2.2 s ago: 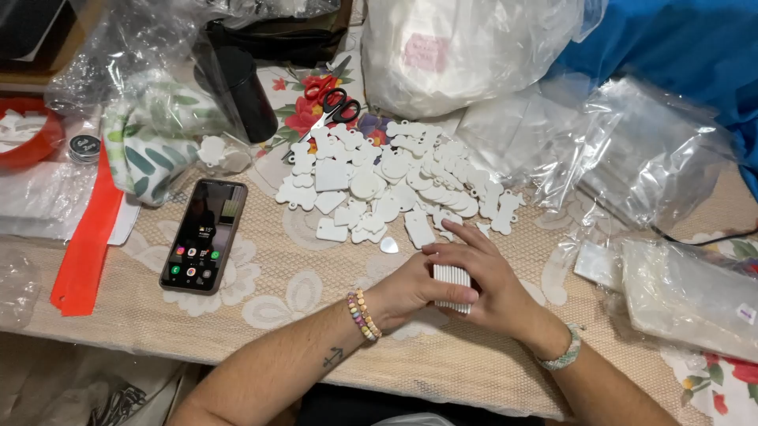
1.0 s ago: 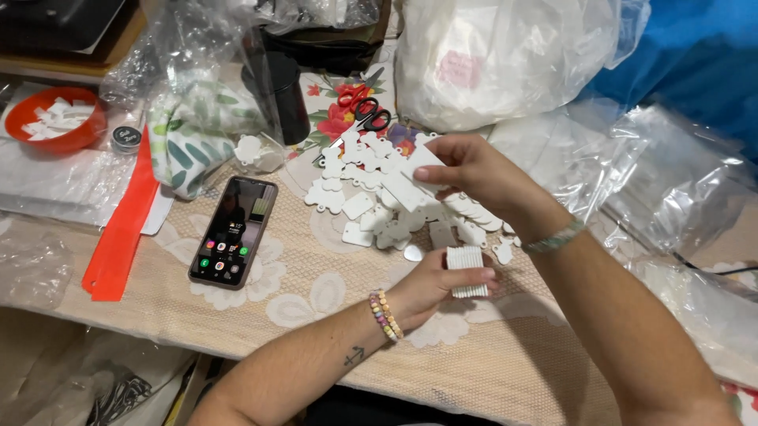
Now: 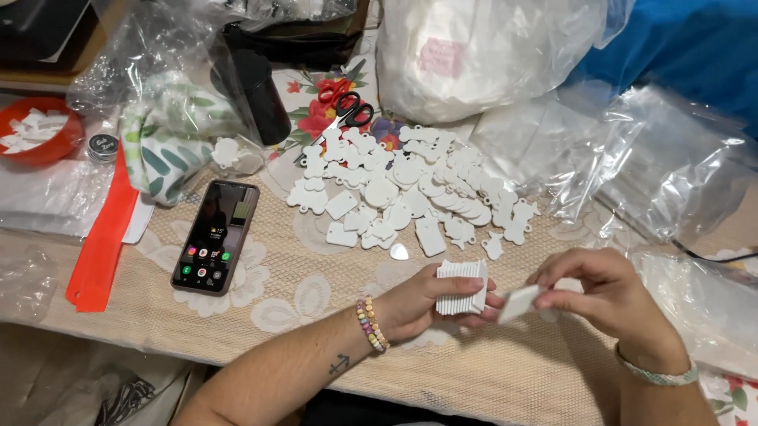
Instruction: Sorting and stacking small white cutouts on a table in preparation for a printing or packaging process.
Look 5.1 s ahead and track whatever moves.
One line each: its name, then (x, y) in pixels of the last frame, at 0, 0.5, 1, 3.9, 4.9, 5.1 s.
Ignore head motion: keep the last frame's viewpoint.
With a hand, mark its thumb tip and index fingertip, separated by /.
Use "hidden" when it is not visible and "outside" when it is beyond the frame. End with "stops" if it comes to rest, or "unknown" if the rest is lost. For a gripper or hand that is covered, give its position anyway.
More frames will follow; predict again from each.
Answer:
stack of white rectangular tags: (461, 288) (464, 296) (470, 315) (422, 317) stops
white rectangular tag: (520, 303) (488, 292) hidden hidden hidden hidden
left hand: (486, 286)/(492, 288) (489, 301)/(494, 292) (493, 324)/(507, 296) (371, 205)/(385, 199) (361, 201)/(368, 179) (376, 205)/(379, 178)
right hand: (543, 304)/(541, 291) (491, 318)/(486, 272) (445, 335)/(452, 292) unknown

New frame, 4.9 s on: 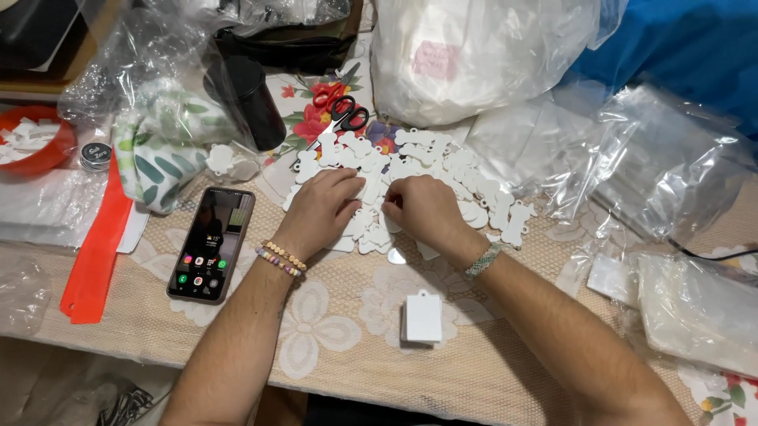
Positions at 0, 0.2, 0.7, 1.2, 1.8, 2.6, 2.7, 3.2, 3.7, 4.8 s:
white round tag: hidden hidden hidden hidden hidden (328, 162) (335, 166) (352, 184) (388, 199) (431, 246)
white round tag: hidden hidden hidden (392, 219) (392, 219) (392, 219) (392, 219) (392, 218) (431, 226) (435, 246)
left hand: (359, 203)/(365, 182) (374, 207)/(376, 180) (338, 185)/(343, 182) (178, 134)/(177, 141) (360, 202)/(358, 163) (322, 161)/(326, 140) (330, 170)/(334, 145) (348, 196)/(356, 158) (388, 202)/(399, 183) (435, 244)/(445, 232)
right hand: (386, 207)/(391, 204) (387, 207)/(393, 209) (411, 222)/(411, 223) (460, 228)/(457, 233) (467, 223)/(467, 220) (470, 222)/(467, 216) (462, 222)/(458, 213) (394, 232)/(391, 205) (436, 232)/(440, 219) (428, 260)/(430, 223)

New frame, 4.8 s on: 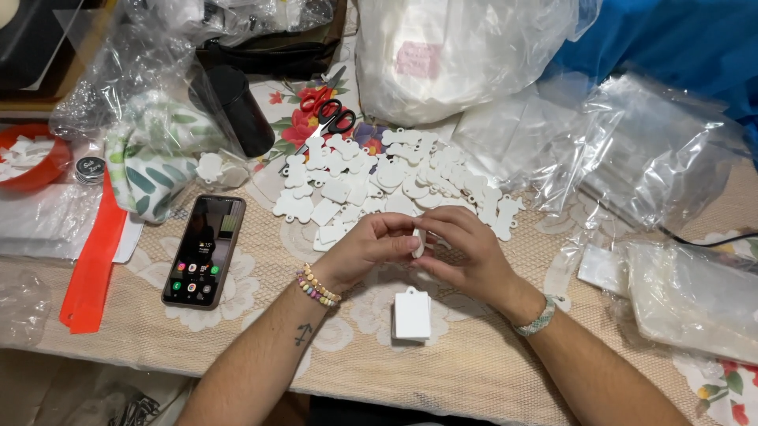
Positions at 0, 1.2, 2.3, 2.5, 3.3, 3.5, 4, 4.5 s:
stack of white rectangular tags: (411, 316) (411, 316) (449, 276) (436, 282) (423, 267) (414, 259) (416, 264) (419, 269)
white rectangular tag: hidden hidden hidden hidden (473, 290) (457, 316) (456, 326) (456, 326)
white rectangular tag: hidden hidden hidden hidden hidden hidden (465, 296) (466, 320)
left hand: (420, 241)/(431, 229) (385, 213)/(382, 185) (412, 223)/(430, 216) (452, 290)/(462, 267) (444, 281)/(445, 261) (435, 270)/(433, 259) (442, 274)/(441, 259) (448, 291)/(447, 266)
right hand: (414, 257)/(414, 220) (397, 384)/(385, 280) (430, 301)/(443, 219) (424, 300)/(430, 226) (473, 292)/(478, 277) (458, 319)/(471, 299) (465, 291)/(470, 268) (453, 278)/(458, 263)

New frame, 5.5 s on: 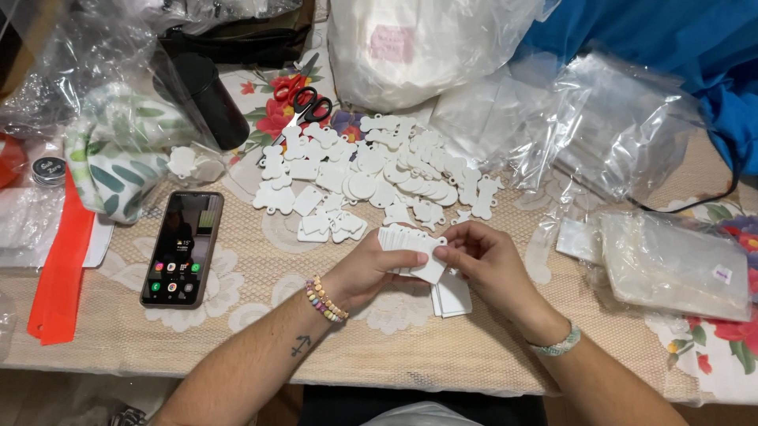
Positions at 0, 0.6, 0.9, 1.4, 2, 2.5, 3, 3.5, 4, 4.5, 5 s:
stack of white rectangular tags: (405, 250) (401, 241) (402, 242) (397, 238) (398, 242) (395, 237) (396, 240) (393, 237) (397, 239) (392, 236) (399, 243)
white rectangular tag: (428, 263) (452, 296) (450, 299) hidden hidden hidden hidden hidden hidden hidden hidden
white rectangular tag: hidden hidden (425, 247) (457, 297) (460, 298) hidden hidden hidden hidden hidden hidden
white rectangular tag: hidden hidden hidden hidden (423, 256) (466, 293) (461, 299) hidden hidden hidden hidden
white rectangular tag: hidden hidden hidden hidden hidden hidden (423, 255) (461, 292) (462, 297) hidden hidden
white rectangular tag: hidden hidden hidden hidden hidden hidden hidden hidden (423, 246) (463, 292) (460, 296)
left hand: (432, 261)/(430, 245) (416, 241)/(423, 240) (419, 253)/(422, 241) (409, 236)/(420, 236) (424, 248)/(426, 239) (410, 230)/(419, 235) (428, 249)/(429, 235) (411, 231)/(419, 233) (418, 243)/(422, 237) (410, 237)/(420, 231) (428, 250)/(427, 239)
right hand: (436, 254)/(442, 243) (454, 294)/(464, 262) (432, 251)/(442, 232) (456, 295)/(457, 265) (429, 251)/(436, 234) (471, 292)/(474, 262) (432, 253)/(441, 227) (469, 288)/(466, 268) (430, 246)/(436, 222) (468, 288)/(470, 264) (431, 247)/(434, 229)

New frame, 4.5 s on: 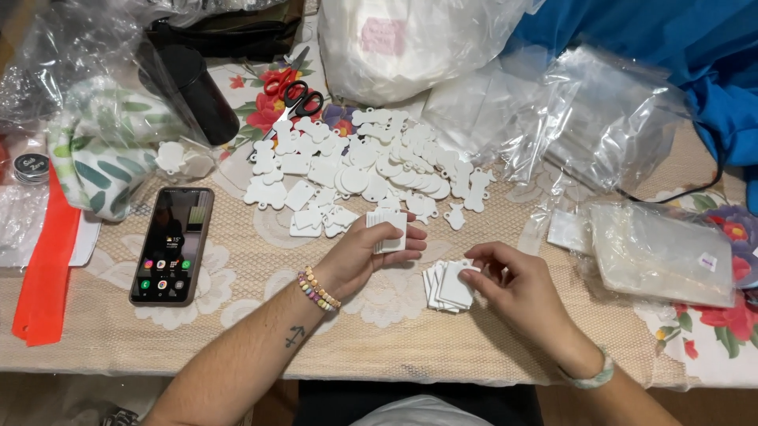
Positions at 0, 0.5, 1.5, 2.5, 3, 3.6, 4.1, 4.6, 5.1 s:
stack of white rectangular tags: (386, 231) (392, 237) (387, 236) (386, 236) (388, 232) (391, 235) (397, 238) (386, 232) (444, 290)
white rectangular tag: hidden hidden hidden (443, 254) (453, 287) hidden hidden hidden hidden
white rectangular tag: hidden hidden hidden hidden hidden hidden (410, 239) (462, 275) (452, 285)
left hand: (403, 231)/(414, 225) (422, 244)/(421, 233) (420, 232)/(424, 232) (414, 223)/(423, 233) (401, 224)/(417, 220) (410, 220)/(420, 232) (415, 233)/(425, 238) (394, 218)/(408, 220) (428, 253)/(414, 258)
right hand: (462, 281)/(464, 258) (425, 241)/(428, 223) (427, 241)/(430, 220) (452, 248)/(449, 229) (457, 265)/(461, 243) (464, 273)/(465, 242) (445, 251)/(455, 227) (470, 273)/(470, 249) (451, 266)/(456, 246)

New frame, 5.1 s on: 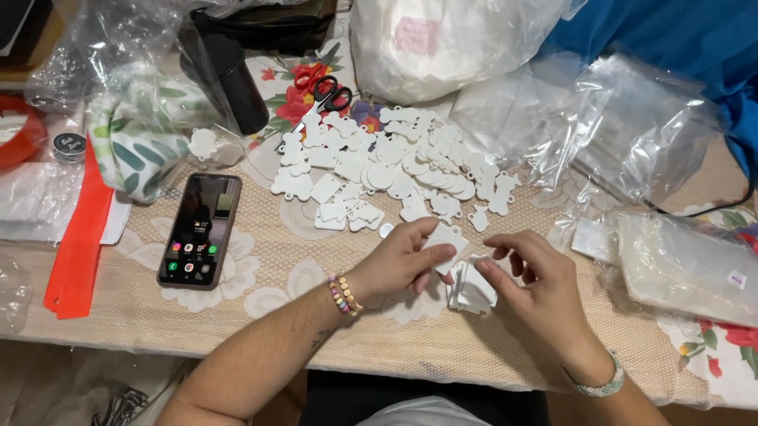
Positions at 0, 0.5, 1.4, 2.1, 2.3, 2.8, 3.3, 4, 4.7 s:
stack of white rectangular tags: (469, 289) (475, 288) (472, 284) (477, 291) (479, 289) (474, 282) (500, 243) (488, 253) (487, 257)
white rectangular tag: (444, 246) (489, 291) hidden hidden hidden hidden hidden hidden hidden
white rounded rectangular tag: hidden hidden hidden hidden hidden hidden hidden (291, 170) (444, 227)
left hand: (456, 251)/(441, 256) (466, 293)/(468, 262) (474, 314)/(462, 254) (472, 329)/(469, 248) (473, 329)/(470, 247) (413, 249)/(419, 215) (295, 177)/(278, 163) (302, 184)/(274, 163) (445, 224)/(447, 210)
right hand: (479, 265)/(484, 246) (498, 283)/(494, 262) (471, 309)/(469, 258) (470, 322)/(469, 260) (474, 323)/(473, 266) (471, 317)/(463, 263) (488, 274)/(476, 228) stops

